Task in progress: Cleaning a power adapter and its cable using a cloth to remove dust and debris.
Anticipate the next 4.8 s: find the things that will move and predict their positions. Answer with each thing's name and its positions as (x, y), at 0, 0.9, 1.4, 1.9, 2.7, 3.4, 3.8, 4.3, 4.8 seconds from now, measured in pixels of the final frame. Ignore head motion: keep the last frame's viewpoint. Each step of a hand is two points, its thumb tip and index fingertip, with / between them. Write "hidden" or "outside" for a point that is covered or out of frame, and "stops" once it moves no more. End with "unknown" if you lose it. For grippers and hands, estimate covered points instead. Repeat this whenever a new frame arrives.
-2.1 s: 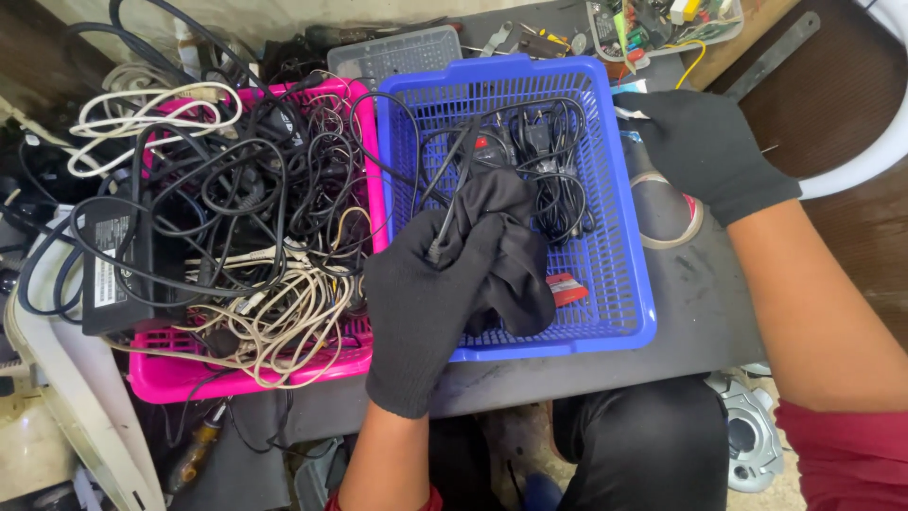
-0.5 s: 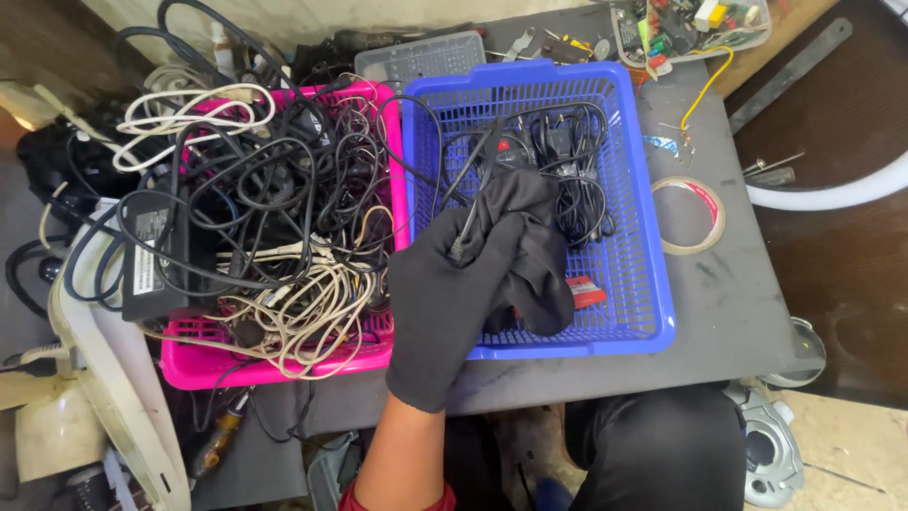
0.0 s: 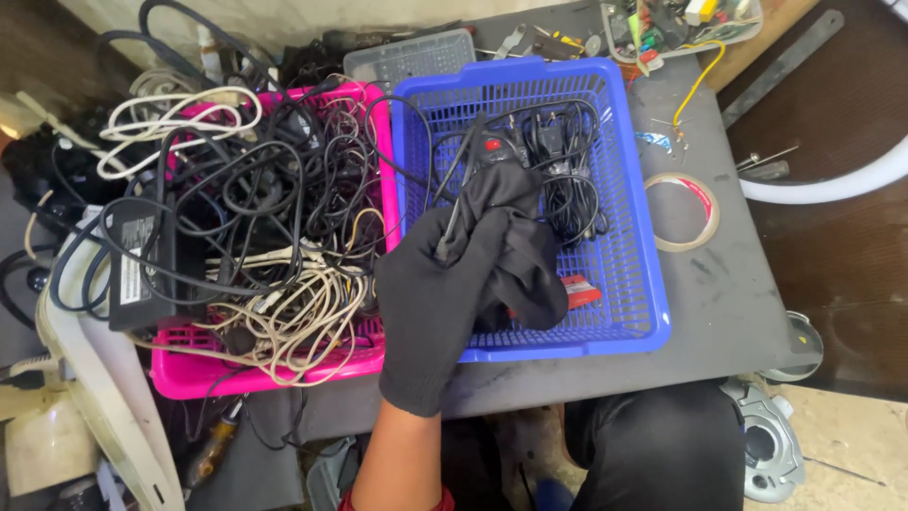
black cleaning cloth: (521, 244) (490, 246) (462, 138) (492, 209) (494, 214) (481, 245) (459, 269) (484, 258) (469, 240)
black power cable with connector: (457, 210) (436, 214) (426, 175) (463, 201) (465, 202) (453, 220) (414, 195) (432, 225) (402, 189)
left hand: (494, 218)/(467, 264) (469, 212)/(445, 267) (452, 215)/(458, 176) (451, 229)/(466, 194) (454, 235)/(472, 264) (431, 236)/(438, 287) (424, 224)/(448, 204) (396, 238)/(434, 268) (426, 214)/(427, 271)

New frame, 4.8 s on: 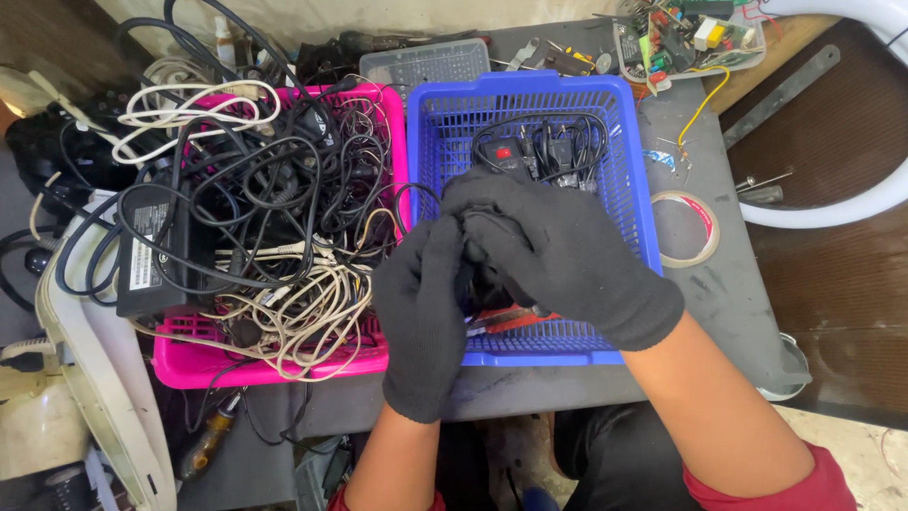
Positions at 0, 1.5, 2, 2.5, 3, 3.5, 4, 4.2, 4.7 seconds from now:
black cleaning cloth: (490, 255) (517, 234) (474, 190) (482, 247) (476, 191) (536, 194) (503, 198) (523, 192) (531, 176)
black power cable with connector: (426, 202) (388, 253) (406, 167) (436, 186) (423, 172) (477, 193) (477, 189) (480, 189) (516, 210)
left hand: (446, 227)/(444, 284) (338, 250)/(382, 223) (441, 227)/(450, 190) (437, 213)/(465, 260) (457, 218)/(479, 208) (469, 214)/(491, 240) (478, 219)/(488, 241) (478, 224)/(487, 207) (515, 240)/(528, 223)
right hand: (476, 224)/(448, 212) (512, 187)/(490, 161) (483, 229)/(475, 139) (479, 200)/(468, 153) (470, 205)/(487, 120) (560, 175)/(581, 86) (496, 208)/(511, 134) (550, 179)/(557, 118) (539, 176)/(533, 132)

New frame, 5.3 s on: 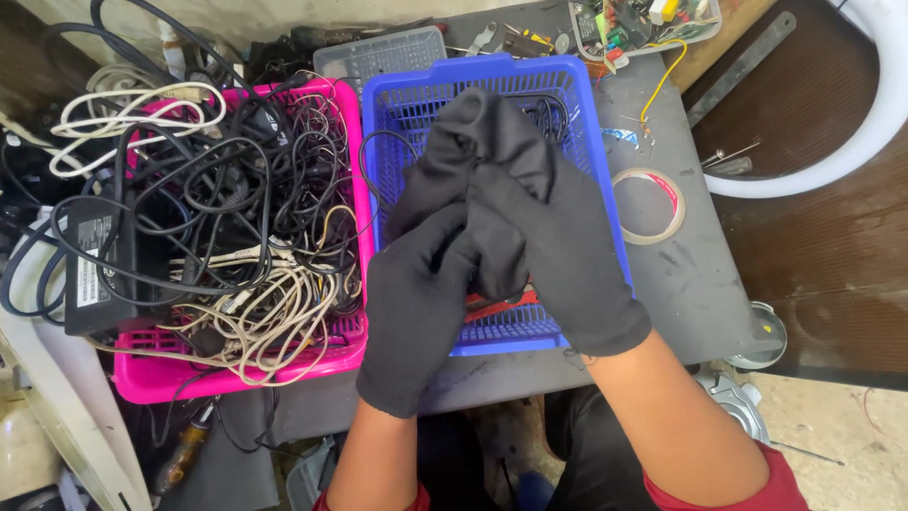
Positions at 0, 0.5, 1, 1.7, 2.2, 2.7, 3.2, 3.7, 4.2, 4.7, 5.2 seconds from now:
black cleaning cloth: (475, 163) (446, 171) (465, 172) (496, 151) (428, 158) (462, 190) (475, 195) (446, 221) (454, 270) (441, 262) (444, 241)
black power cable with connector: (468, 192) (432, 211) (380, 173) (494, 180) (464, 165) (414, 165) (449, 164) (401, 192) (377, 232) (374, 210) (373, 219)
left hand: (471, 235)/(486, 218) (456, 225)/(471, 214) (457, 227)/(472, 223) (484, 242)/(501, 241) (470, 235)/(484, 226) (450, 224)/(461, 214) (468, 242)/(478, 248) (397, 202)/(414, 174) (334, 224)/(358, 190) (378, 207)/(397, 189) (342, 210)/(370, 188)
right hand: (483, 169)/(478, 131) (452, 193)/(458, 122) (465, 179)/(467, 108) (515, 158)/(535, 110) (487, 166)/(451, 149) (479, 208)/(443, 131) (458, 202)/(471, 136) (433, 219)/(451, 120) (432, 265)/(426, 245) (421, 259)/(403, 180) (446, 244)/(407, 198)

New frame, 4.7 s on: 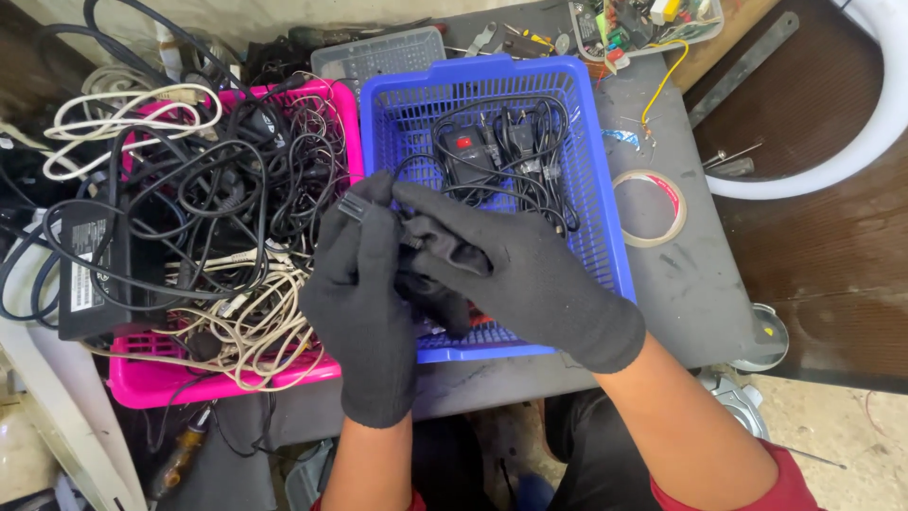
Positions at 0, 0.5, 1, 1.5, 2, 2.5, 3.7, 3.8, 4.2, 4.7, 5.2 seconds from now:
black cleaning cloth: (440, 270) (443, 249) (412, 206) (509, 198) (439, 216) (474, 220) (501, 227) (492, 218) (497, 227) (501, 233) (464, 243)
black power cable with connector: (372, 217) (371, 226) (357, 214) (374, 228) (379, 217) (369, 227) (446, 202) (445, 197) (456, 201) (457, 200) (431, 210)
left hand: (376, 214)/(395, 196) (340, 218)/(368, 195) (379, 216)/(409, 212) (328, 225)/(364, 201) (402, 219)/(408, 233) (323, 230)/(348, 202) (456, 226)/(447, 167) (449, 231)/(438, 167) (468, 225)/(456, 166) (463, 214)/(462, 167) (416, 221)/(433, 261)
right hand: (420, 267)/(402, 187) (445, 251)/(406, 205) (430, 258)/(369, 202) (533, 160)/(528, 131) (432, 247)/(407, 175) (479, 228)/(495, 214) (496, 189)/(483, 152) (469, 214)/(466, 198) (487, 198)/(473, 196) (490, 163)/(488, 147) (495, 245)/(427, 174)

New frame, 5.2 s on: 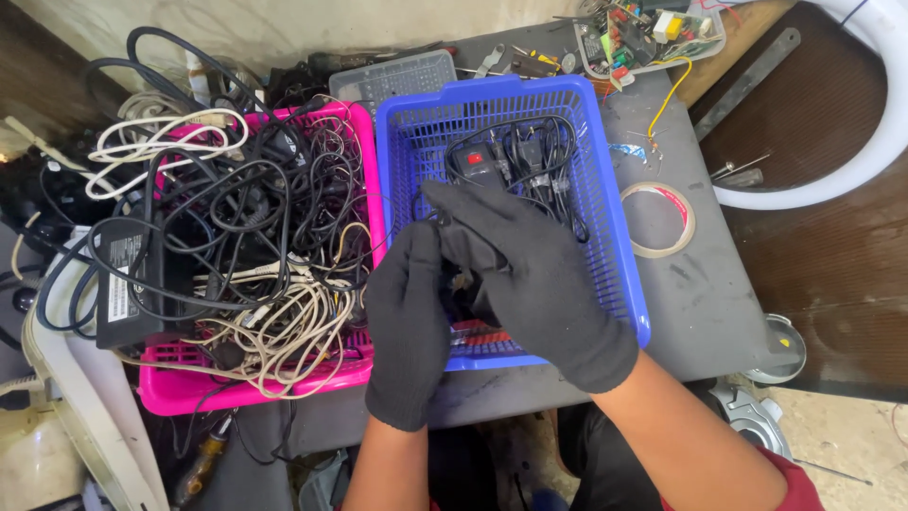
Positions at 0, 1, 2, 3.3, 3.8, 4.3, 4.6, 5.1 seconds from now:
black cleaning cloth: (468, 253) (443, 297) (454, 293) (452, 293) (469, 270) (485, 250) (525, 211) (526, 205)
black power cable with connector: (437, 221) (423, 205) (423, 270) (416, 206) (433, 277) (423, 209) (493, 232) (497, 228)
left hand: (422, 232)/(439, 270) (413, 273)/(401, 227) (397, 233)/(403, 303) (408, 242)/(437, 294) (413, 236)/(406, 299) (445, 235)/(451, 283) (495, 259)/(505, 231) (501, 266)/(497, 244)
right hand: (499, 254)/(432, 187) (426, 286)/(396, 264) (462, 280)/(421, 229) (426, 298)/(409, 262) (450, 271)/(438, 240) (494, 234)/(459, 214) (515, 193)/(500, 198) (502, 193)/(485, 197)

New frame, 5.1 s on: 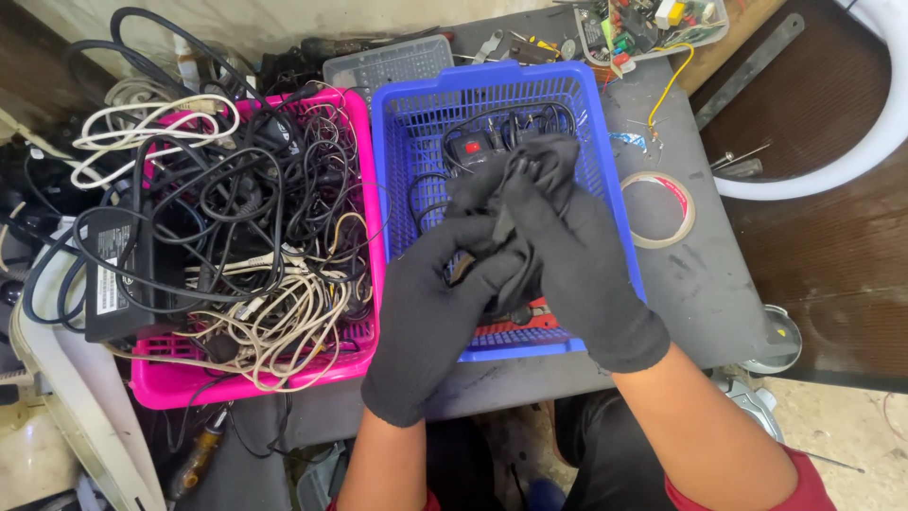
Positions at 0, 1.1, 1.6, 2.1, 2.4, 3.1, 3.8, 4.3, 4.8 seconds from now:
black cleaning cloth: (536, 192) (470, 211) (465, 230) (512, 215) (497, 201) (511, 210) (517, 202) (462, 239) (490, 226)
black power cable with connector: (505, 216) (430, 207) (409, 216) (391, 207) (423, 192) (465, 193) (445, 195) (394, 204) (415, 158)
left hand: (508, 255)/(504, 232) (445, 220)/(451, 209) (443, 217)/(417, 210) (426, 207)/(416, 193) (448, 214)/(446, 192) (479, 229)/(484, 200) (470, 222)/(470, 195) (421, 222)/(417, 212) (420, 217)/(455, 214)
right hand: (512, 178)/(494, 183) (460, 228)/(451, 186) (458, 232)/(455, 232) (499, 196)/(480, 162) (488, 200)/(475, 142) (517, 206)/(498, 174) (518, 185)/(517, 147) (442, 260)/(466, 263) (479, 223)/(494, 259)

